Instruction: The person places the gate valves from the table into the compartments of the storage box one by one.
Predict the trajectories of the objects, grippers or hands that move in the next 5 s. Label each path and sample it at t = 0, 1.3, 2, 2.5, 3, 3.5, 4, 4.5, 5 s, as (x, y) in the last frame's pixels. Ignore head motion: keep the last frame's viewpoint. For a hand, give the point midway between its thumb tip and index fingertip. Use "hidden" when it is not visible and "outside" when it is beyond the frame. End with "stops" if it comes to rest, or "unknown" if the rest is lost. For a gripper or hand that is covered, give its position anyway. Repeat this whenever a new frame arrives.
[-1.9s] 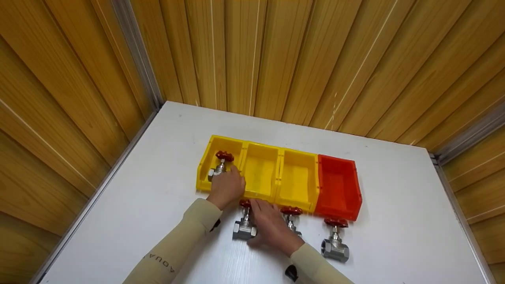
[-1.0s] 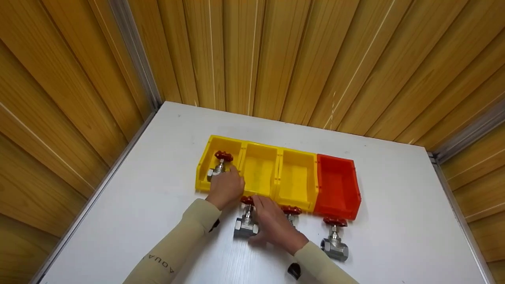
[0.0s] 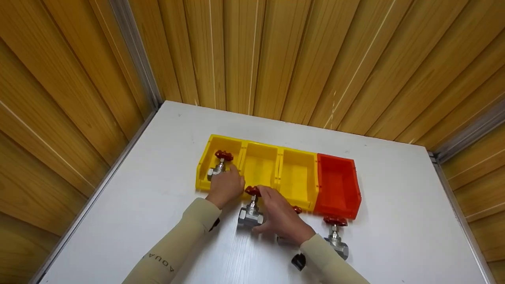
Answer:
silver gate valve with red handwheel: (252, 209) (257, 190) (259, 182) (260, 177) (260, 174) (260, 171) (258, 172) stops
right hand: (258, 210) (262, 191) (264, 183) (265, 179) (265, 175) stops

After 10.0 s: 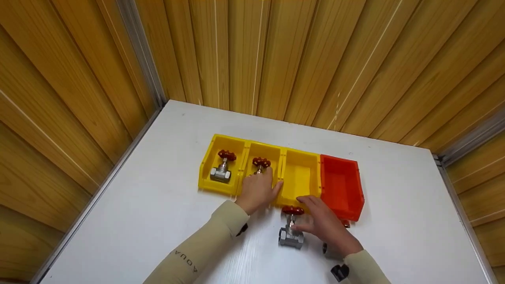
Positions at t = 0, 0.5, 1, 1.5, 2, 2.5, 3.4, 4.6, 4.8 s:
right hand: (296, 216) (297, 223) (298, 227) (298, 230) (299, 233) (299, 232) (300, 231) stops

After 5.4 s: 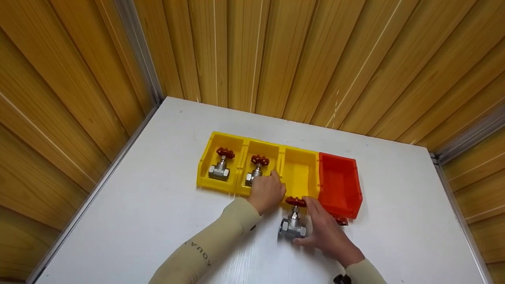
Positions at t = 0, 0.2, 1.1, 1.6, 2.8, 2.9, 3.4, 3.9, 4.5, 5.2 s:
silver gate valve with red handwheel: (294, 219) (295, 215) (298, 207) (299, 201) (300, 189) (300, 188) (300, 184) (299, 182) stops
right hand: (300, 220) (300, 217) (304, 208) (305, 202) (306, 190) (306, 189) (306, 186) (306, 184) (304, 181) (303, 179)

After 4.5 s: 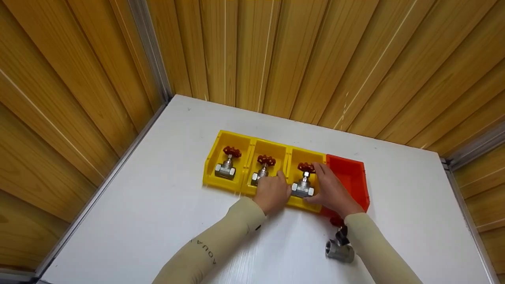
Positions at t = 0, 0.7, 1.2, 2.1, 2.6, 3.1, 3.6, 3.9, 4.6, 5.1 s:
left hand: (289, 187) (289, 186) (289, 187) (289, 187) (289, 187) (289, 188) (303, 179) (319, 200) (337, 229) (341, 237)
right hand: (310, 183) (310, 180) (306, 180) (306, 181) (306, 179) (318, 171) (346, 173) (359, 177) (363, 191) (365, 199)

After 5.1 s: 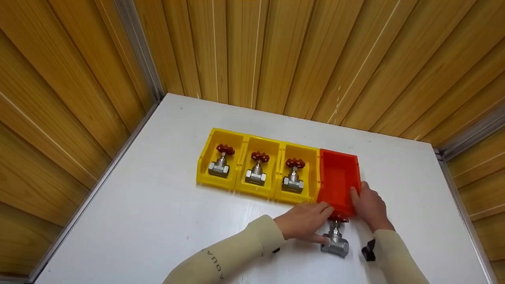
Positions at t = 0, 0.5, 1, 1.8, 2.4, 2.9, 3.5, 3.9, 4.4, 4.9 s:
silver gate valve with red handwheel: (335, 235) (336, 235) (337, 236) (338, 236) (340, 230) (339, 221) (340, 211) (339, 205) (339, 196) (341, 192)
left hand: (336, 231) (338, 237) (337, 239) (338, 239) (340, 232) (340, 223) (341, 214) (341, 207) (340, 199) (342, 195)

